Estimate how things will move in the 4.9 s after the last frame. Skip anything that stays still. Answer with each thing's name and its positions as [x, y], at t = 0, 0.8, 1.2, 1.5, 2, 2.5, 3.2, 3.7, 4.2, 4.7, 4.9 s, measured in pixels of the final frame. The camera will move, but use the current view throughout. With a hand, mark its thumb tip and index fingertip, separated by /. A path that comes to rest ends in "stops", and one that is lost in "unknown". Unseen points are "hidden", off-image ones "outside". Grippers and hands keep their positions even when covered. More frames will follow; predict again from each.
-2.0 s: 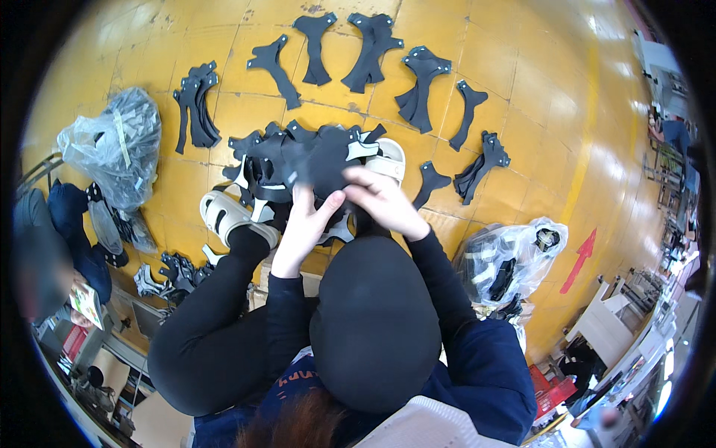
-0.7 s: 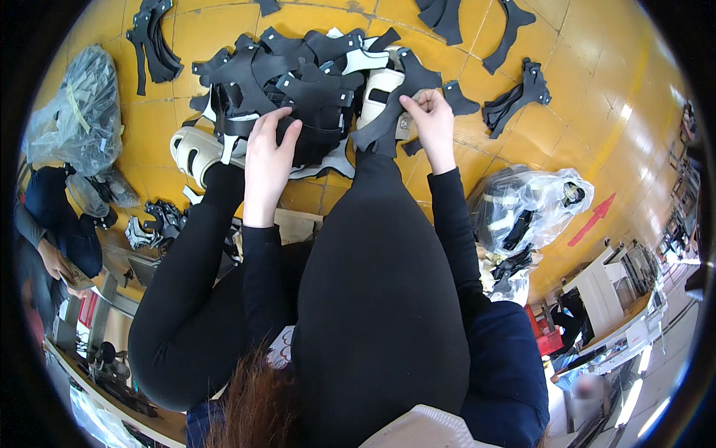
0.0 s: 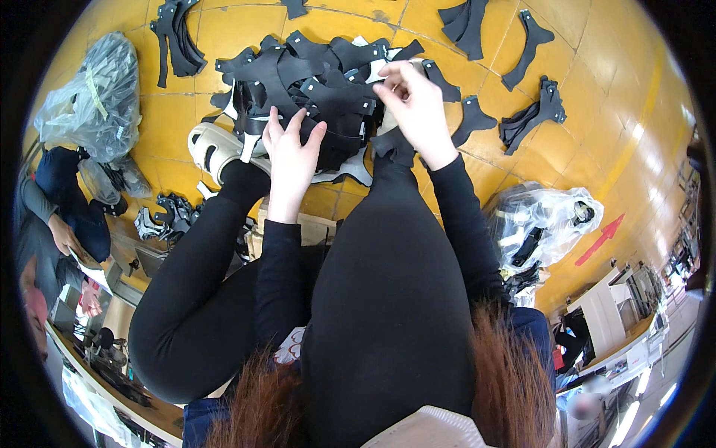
stack of black Y-shaped shoe pieces: [436, 85] [436, 85] [436, 85] [436, 85] [436, 85] [436, 85] [391, 115] [338, 95] [336, 95] [220, 115] [222, 109]
black Y-shaped shoe piece: [336, 99] [328, 70] [345, 85] [333, 117] [333, 117] [333, 117] hidden hidden hidden hidden hidden
left hand: [323, 126]/[300, 110] [319, 117]/[302, 87] [333, 135]/[334, 118] [323, 145]/[311, 144] [300, 116]/[304, 124] [256, 119]/[263, 116] [408, 159]/[392, 123] [352, 120]/[364, 110] [339, 129]/[350, 107] [247, 105]/[257, 105] [241, 108]/[238, 102]
right hand: [380, 89]/[386, 81] [371, 77]/[366, 61] [365, 84]/[363, 74] [382, 76]/[381, 62] [484, 56]/[483, 47] [466, 72]/[468, 60] [405, 126]/[398, 101] [377, 116]/[371, 113] [386, 113]/[383, 117] [381, 78]/[375, 66] [358, 96]/[355, 81]

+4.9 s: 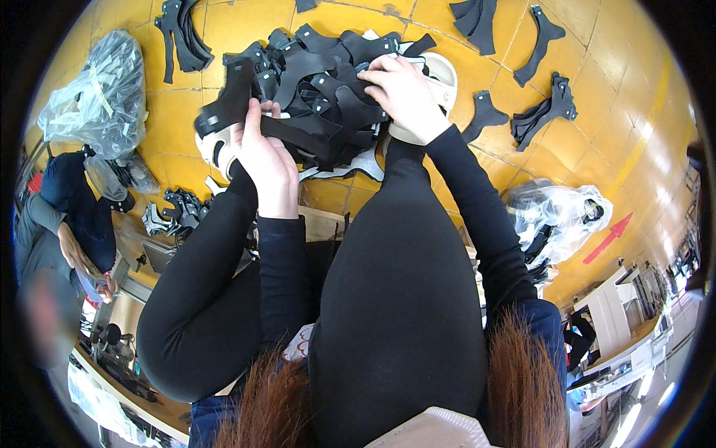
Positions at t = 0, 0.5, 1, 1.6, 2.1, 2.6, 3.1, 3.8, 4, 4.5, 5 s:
stack of black Y-shaped shoe pieces: [230, 105] [256, 99] [178, 157] [182, 160] [184, 160] [185, 159] [185, 159] [189, 155] stops
black Y-shaped shoe piece: hidden hidden hidden hidden hidden hidden hidden [397, 69] [402, 70] [421, 64] [459, 68]
left hand: [250, 103]/[246, 98] [298, 104]/[294, 84] [186, 118]/[215, 131] [193, 117]/[219, 142] unknown
right hand: [369, 91]/[365, 76] [356, 110]/[354, 105] [370, 68]/[365, 62] [375, 110]/[377, 103] [376, 97]/[375, 81] [383, 101]/[381, 98] [400, 106]/[396, 102] [410, 54]/[405, 49] [418, 58]/[414, 49] [432, 64]/[437, 48] [471, 69]/[472, 47]

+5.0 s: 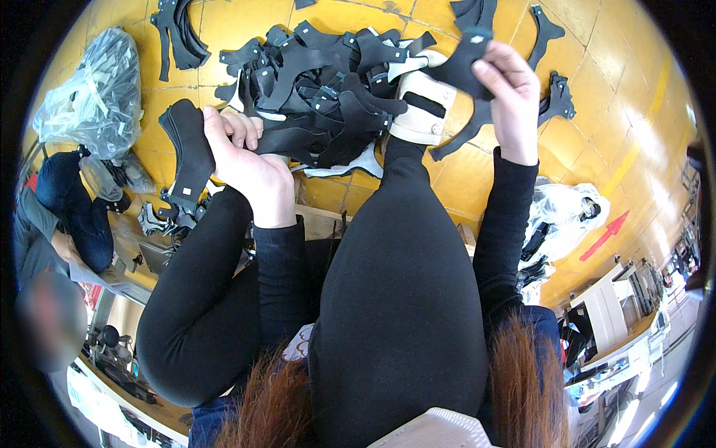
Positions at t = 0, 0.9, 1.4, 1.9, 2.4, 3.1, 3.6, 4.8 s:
stack of black Y-shaped shoe pieces: [186, 151] [177, 147] [161, 152] [150, 155] [170, 129] [165, 138] hidden [166, 137]
black Y-shaped shoe piece: [462, 67] [368, 113] [368, 113] hidden hidden hidden hidden hidden
black Y-shaped shoe piece: hidden [413, 48] [457, 73] [368, 120] [370, 109] stops
right hand: [473, 68]/[475, 46] [423, 63]/[416, 54] [480, 78]/[476, 61] [387, 100]/[375, 81] [297, 41]/[293, 38] [247, 79]/[241, 80] [269, 73]/[260, 67] [235, 70]/[235, 67]

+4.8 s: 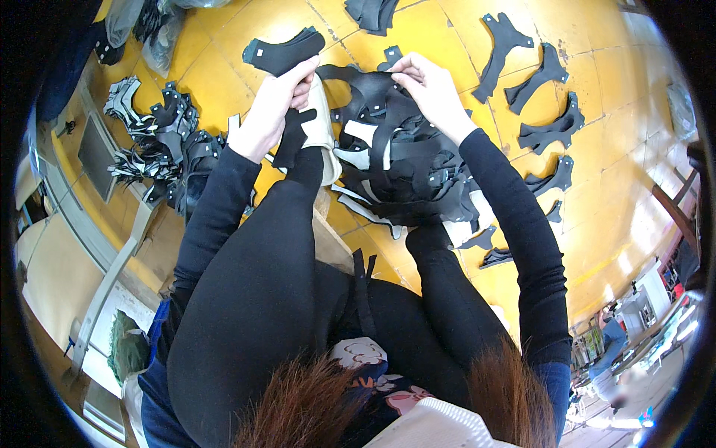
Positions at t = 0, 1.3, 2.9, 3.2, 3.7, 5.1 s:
stack of black Y-shaped shoe pieces: [284, 54] [310, 85] [317, 91] [319, 86] [310, 77] [304, 72]
left hand: [313, 62]/[306, 82] [337, 107]/[336, 102] [333, 110]/[335, 107] [336, 104]/[338, 101] [330, 96]/[332, 93] [330, 90]/[331, 94]
right hand: [396, 78]/[396, 74] [366, 116]/[369, 73] [482, 78]/[487, 68] [448, 57]/[450, 45] [407, 84]/[406, 62] [460, 127]/[451, 123]

